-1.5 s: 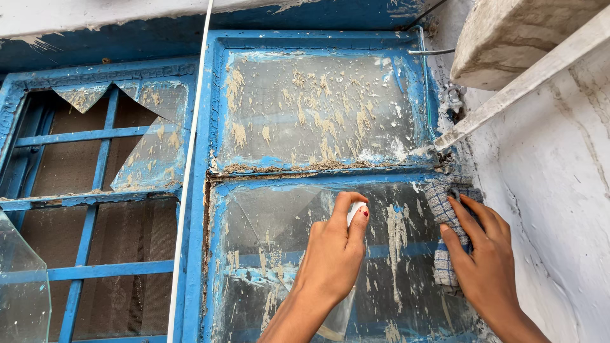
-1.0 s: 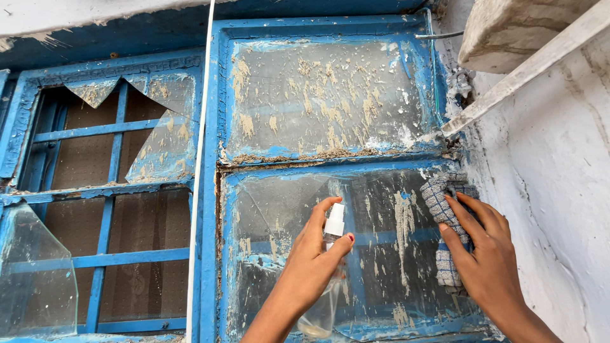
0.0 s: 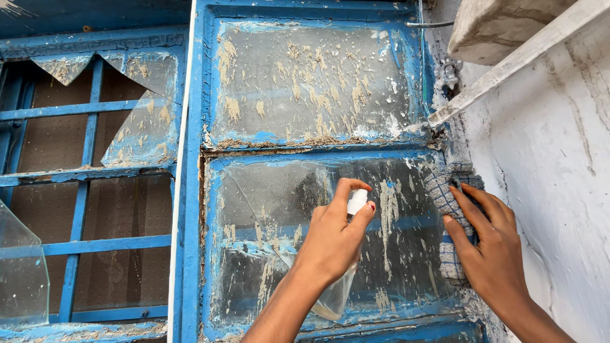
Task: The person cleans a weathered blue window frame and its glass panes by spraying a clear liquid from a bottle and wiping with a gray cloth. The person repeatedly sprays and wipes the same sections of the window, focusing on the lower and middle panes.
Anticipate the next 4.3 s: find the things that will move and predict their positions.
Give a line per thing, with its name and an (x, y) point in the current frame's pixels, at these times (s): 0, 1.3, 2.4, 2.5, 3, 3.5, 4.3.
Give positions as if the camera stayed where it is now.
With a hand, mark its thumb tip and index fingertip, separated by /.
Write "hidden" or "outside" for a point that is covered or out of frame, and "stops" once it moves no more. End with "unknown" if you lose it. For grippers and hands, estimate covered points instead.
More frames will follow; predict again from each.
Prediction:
clear spray bottle with white nozzle: (341, 259) (208, 311) outside outside (362, 307) (396, 235) (305, 270)
gray checked cloth: (450, 213) (398, 225) (412, 239) (416, 237) (454, 226) (492, 217) (458, 208)
left hand: (370, 206)/(366, 190) (234, 251)/(231, 232) (299, 303)/(290, 268) (309, 304)/(291, 268) (376, 254)/(372, 229) (414, 186)/(406, 179) (322, 229)/(316, 213)
right hand: (446, 220)/(455, 191) (394, 232)/(400, 204) (409, 246)/(414, 217) (412, 244)/(417, 214) (451, 233)/(455, 199) (484, 220)/(494, 187) (452, 210)/(463, 183)

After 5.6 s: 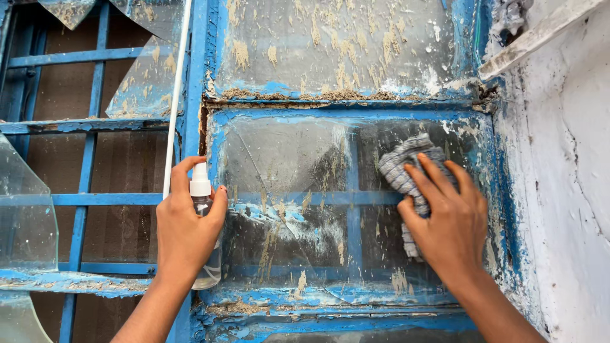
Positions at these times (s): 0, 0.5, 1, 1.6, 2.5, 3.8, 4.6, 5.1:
clear spray bottle with white nozzle: (203, 229) (189, 233) (174, 240) (172, 240) (203, 260) (209, 258) (214, 255) (201, 261)
gray checked cloth: (416, 186) (347, 264) (445, 152) (323, 141) (435, 198) (472, 130) (425, 142) (374, 162)
left hand: (222, 188)/(201, 159) (204, 198)/(178, 166) (194, 204)/(171, 154) (191, 204)/(167, 158) (228, 219)/(211, 178) (228, 222)/(208, 183) (228, 220)/(209, 183) (214, 218)/(178, 173)
right hand: (409, 200)/(411, 167) (336, 291)/(317, 263) (432, 154)/(442, 130) (328, 157)/(316, 128) (426, 217)/(425, 191) (459, 144)/(455, 117) (398, 134)/(395, 113) (362, 172)/(336, 149)

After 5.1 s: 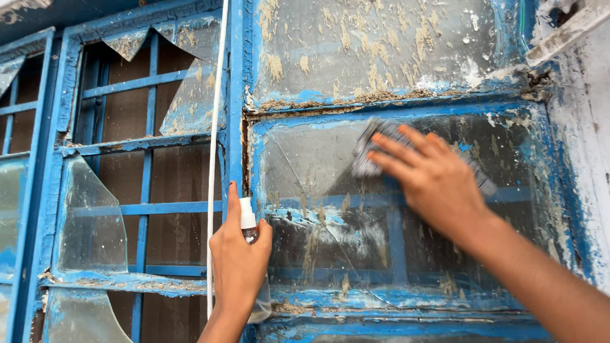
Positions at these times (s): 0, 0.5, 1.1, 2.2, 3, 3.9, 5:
clear spray bottle with white nozzle: (253, 261) (246, 261) (242, 273) (262, 267) (294, 327) (274, 292) (254, 257)
gray checked cloth: (415, 160) (319, 203) (329, 248) (468, 163) (472, 195) (426, 259) (423, 139)
left hand: (261, 221)/(228, 181) (264, 227)/(226, 194) (257, 236)/(227, 198) (267, 237)/(238, 188) (321, 297)/(316, 246) (289, 262)/(279, 218) (271, 230)/(260, 190)
right hand: (402, 171)/(375, 150) (330, 216)/(288, 213) (318, 276)/(288, 261) (446, 178)/(434, 145) (441, 217)/(435, 184) (387, 289)/(373, 257) (396, 143)/(386, 121)

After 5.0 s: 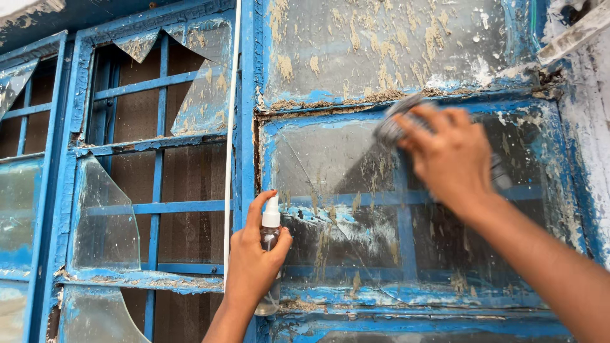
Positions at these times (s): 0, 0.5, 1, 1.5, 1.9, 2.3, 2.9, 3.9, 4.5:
gray checked cloth: (434, 138) (349, 216) (351, 265) (498, 163) (450, 170) (548, 222) (367, 255) (350, 255) (329, 221)
left hand: (284, 229)/(273, 190) (286, 230)/(272, 192) (270, 229)/(252, 195) (279, 228)/(258, 192) (284, 230)/(262, 195) (284, 230)/(263, 196) (283, 231)/(261, 193) (273, 234)/(256, 195) (272, 230)/(254, 194)
right hand: (406, 143)/(396, 121) (331, 240)/(309, 219) (327, 296)/(302, 274) (473, 168)/(479, 140) (431, 186)/(413, 166) (524, 234)/(539, 203) (336, 279)/(317, 254) (346, 271)/(306, 265) (294, 243)/(272, 226)

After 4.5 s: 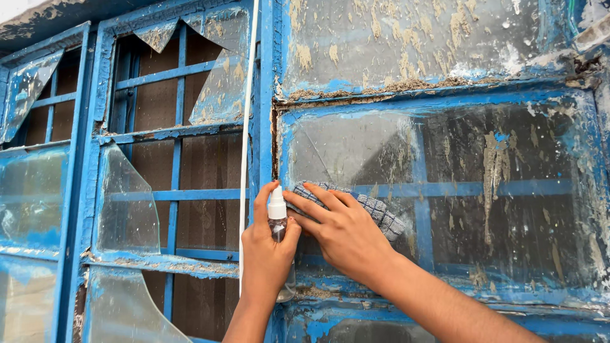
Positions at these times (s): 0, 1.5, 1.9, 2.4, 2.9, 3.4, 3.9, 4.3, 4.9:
clear spray bottle with white nozzle: (278, 244) outside outside outside outside outside outside outside outside
gray checked cloth: (348, 210) outside outside outside outside outside outside outside outside
left hand: (292, 217)/(274, 181) outside outside outside outside outside outside outside outside
right hand: (313, 231)/(292, 213) outside outside outside outside outside outside outside outside

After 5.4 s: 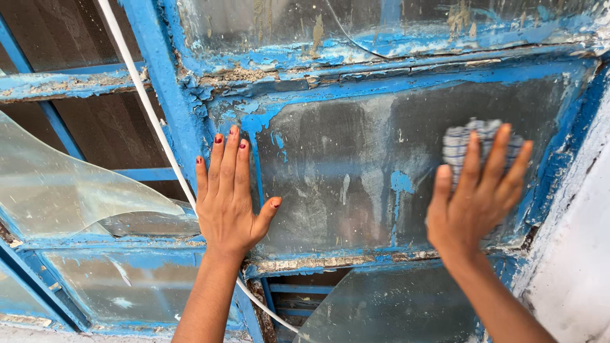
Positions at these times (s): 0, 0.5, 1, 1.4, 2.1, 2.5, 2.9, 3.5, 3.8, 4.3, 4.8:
gray checked cloth: (479, 167) (372, 225) (409, 204) (335, 207) (339, 148) (431, 210) (345, 167) (470, 188) (354, 200) (435, 212) (299, 226)
left hand: (280, 195)/(239, 141) (264, 192)/(225, 150) (265, 195)/(227, 154) (266, 199)/(229, 156) (266, 210)/(219, 162) (266, 207)/(224, 164) (269, 213)/(223, 166) (267, 211)/(226, 167) (265, 214)/(225, 168) (246, 201)/(223, 165) (246, 205)/(220, 166)
right hand: (448, 167)/(474, 134) (366, 246)/(339, 230) (426, 210)/(431, 177) (315, 229)/(279, 218) (308, 154)/(301, 125) (403, 235)/(385, 207) (312, 182)/(307, 151) (456, 207)/(427, 187) (327, 226)/(309, 207) (431, 234)/(374, 228) (283, 252)/(254, 249)

